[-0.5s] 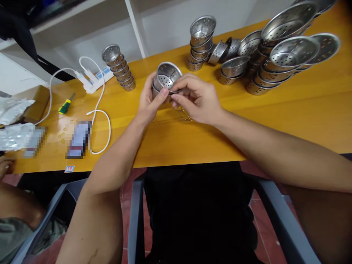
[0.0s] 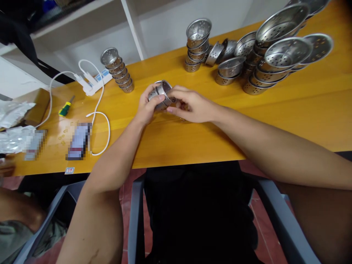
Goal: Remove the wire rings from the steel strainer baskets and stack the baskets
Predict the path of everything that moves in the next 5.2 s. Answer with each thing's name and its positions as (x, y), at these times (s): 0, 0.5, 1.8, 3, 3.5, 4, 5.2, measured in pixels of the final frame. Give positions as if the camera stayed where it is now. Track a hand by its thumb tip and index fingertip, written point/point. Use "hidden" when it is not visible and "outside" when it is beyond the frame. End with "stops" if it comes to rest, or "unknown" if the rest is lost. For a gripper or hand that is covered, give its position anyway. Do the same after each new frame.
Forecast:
steel strainer basket: hidden hidden (161, 94) (174, 92) hidden hidden (160, 101)
steel strainer basket: (163, 94) (168, 94) (169, 76) (174, 78) (175, 78) (175, 78) (159, 93)
steel strainer basket: (155, 97) (157, 96) (143, 88) (159, 95) (164, 100) (166, 102) (155, 82)
left hand: (161, 95)/(164, 88) (168, 98)/(165, 87) (151, 89)/(150, 73) (165, 105)/(161, 86) (160, 96)/(167, 97) (164, 104)/(166, 98) (160, 90)/(152, 76)
right hand: (164, 117)/(162, 106) (168, 100)/(178, 99) (167, 92)/(171, 88) (173, 90)/(173, 77) (170, 110)/(172, 110) (175, 88)/(181, 96) (167, 110)/(160, 85)

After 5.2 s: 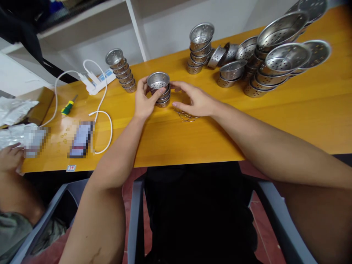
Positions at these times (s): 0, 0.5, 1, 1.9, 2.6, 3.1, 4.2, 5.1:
steel strainer basket: (162, 101) (155, 94) (151, 86) stops
steel strainer basket: (161, 94) (153, 87) (150, 79) stops
steel strainer basket: (158, 83) (151, 77) (148, 71) stops
steel strainer basket: (233, 70) (233, 70) (227, 71) (170, 90) (171, 95) (171, 95) (169, 94) (146, 63)
steel strainer basket: (228, 81) (228, 81) (223, 82) (165, 100) (162, 101) (162, 102) (161, 103) (155, 97)
left hand: (162, 90)/(154, 78) (157, 81)/(152, 76) (151, 90)/(145, 90) (171, 99)/(172, 90) (170, 102)/(170, 94) (170, 101)/(171, 92) (169, 99)/(167, 94) (169, 99)/(161, 88)
right hand: (169, 110)/(163, 86) (173, 103)/(171, 85) (216, 89)/(230, 63) (171, 104)/(174, 100) (172, 103)/(182, 102) (172, 100)/(181, 100) (174, 105)/(172, 85) (140, 71)/(145, 56)

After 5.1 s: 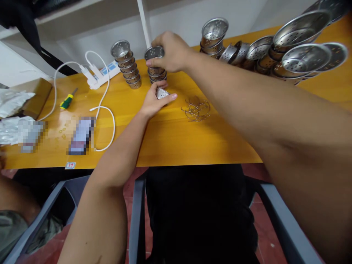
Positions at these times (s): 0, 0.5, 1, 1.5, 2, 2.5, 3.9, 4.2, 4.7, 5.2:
steel strainer basket: (155, 56) (160, 51) stops
steel strainer basket: (162, 93) (164, 90) (172, 98) (178, 100) (165, 79) (150, 43) (152, 36) stops
steel strainer basket: (215, 31) (215, 31) (215, 31) (215, 31) (215, 31) (215, 31) (215, 31) (212, 30) (219, 35) (187, 77)
steel strainer basket: (212, 45) (212, 45) (212, 45) (212, 45) (212, 45) (212, 45) (212, 45) (209, 43) (210, 41) (180, 82)
steel strainer basket: (211, 54) (211, 54) (211, 54) (211, 54) (211, 54) (211, 54) (211, 54) (208, 52) (204, 46) (175, 90)
left hand: (176, 97)/(166, 84) (176, 98)/(167, 85) (172, 87)/(173, 97) (181, 109)/(173, 97) (171, 91)/(161, 72) (152, 55)/(138, 37) (176, 96)/(177, 90) (175, 98)/(176, 93) (175, 97)/(174, 89) (172, 95)/(169, 72)
right hand: (146, 65)/(152, 49) (164, 45)/(161, 44) (171, 107)/(179, 107) (175, 89)/(193, 99) (185, 95)/(196, 98) (185, 93)/(192, 95) (207, 69)/(220, 28) (204, 63)/(209, 39) (200, 65)/(206, 55) (173, 102)/(187, 93)

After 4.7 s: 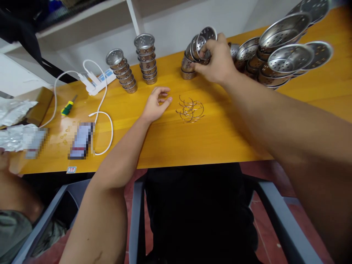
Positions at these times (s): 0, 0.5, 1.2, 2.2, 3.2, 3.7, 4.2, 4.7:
steel strainer basket: (207, 41) (177, 82) (171, 96) (164, 89) (182, 86) stops
steel strainer basket: (197, 48) (170, 87) (165, 100) (161, 98) (168, 94) (170, 95) (172, 94) (171, 91)
steel strainer basket: (191, 53) (165, 95) (163, 111) (160, 106) (164, 108) (166, 111) (166, 110) (165, 108)
left hand: (170, 100)/(169, 92) (166, 99)/(163, 77) (172, 97)/(172, 92) (160, 85)/(164, 88) (172, 102)/(166, 87) (172, 99)/(173, 90) (172, 91)/(172, 90) (166, 81)/(167, 90)
right hand: (192, 69)/(198, 59) (166, 106)/(180, 96) (173, 108)/(181, 103) (174, 109)/(182, 104) (177, 93)/(177, 85) (172, 106)/(181, 105) (189, 75)/(192, 87) (172, 104)/(175, 95)

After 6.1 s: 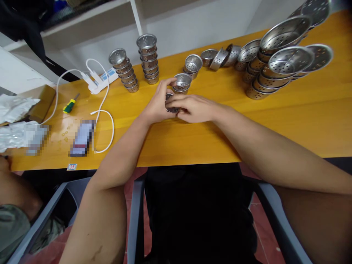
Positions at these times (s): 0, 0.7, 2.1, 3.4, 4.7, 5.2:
steel strainer basket: (181, 81) (181, 81) (181, 81) (174, 87) hidden (176, 87)
steel strainer basket: (172, 103) (170, 104) (182, 73) (175, 78) stops
steel strainer basket: (193, 63) (193, 63) (193, 63) (197, 69) (171, 96) (170, 97)
steel strainer basket: (190, 74) (190, 74) hidden (191, 79) (163, 102) (161, 104)
left hand: (182, 110)/(176, 82) (169, 90)/(173, 102) (173, 95)/(168, 81) (179, 98)/(165, 74) (170, 89)/(172, 90) (166, 88)/(169, 90)
right hand: (177, 114)/(164, 113) (174, 115)/(179, 111) (180, 86)/(175, 87) (185, 81)/(192, 81) (172, 107)/(177, 105) (196, 64)/(196, 88)

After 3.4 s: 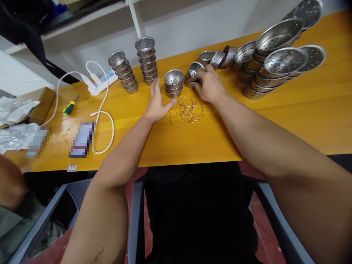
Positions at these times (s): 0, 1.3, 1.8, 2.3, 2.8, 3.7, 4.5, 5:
steel strainer basket: (196, 70) (171, 96) (169, 98) (166, 93) (179, 66) (177, 72) stops
steel strainer basket: (190, 80) (163, 103) (161, 104) (159, 95) (155, 92) (162, 93) (168, 99) (172, 95)
left hand: (178, 98)/(164, 75) (170, 89)/(172, 90) (166, 88)/(168, 90) (167, 89)/(164, 87) (159, 76)/(155, 81) (169, 84)/(164, 86) (171, 87)/(171, 93) (178, 103)/(173, 91)
right hand: (185, 82)/(192, 81) (172, 108)/(176, 105) (194, 65)/(195, 89) (172, 106)/(170, 100) (180, 76)/(172, 78) (174, 92)/(169, 80) (172, 92)/(178, 102) (174, 99)/(184, 102)

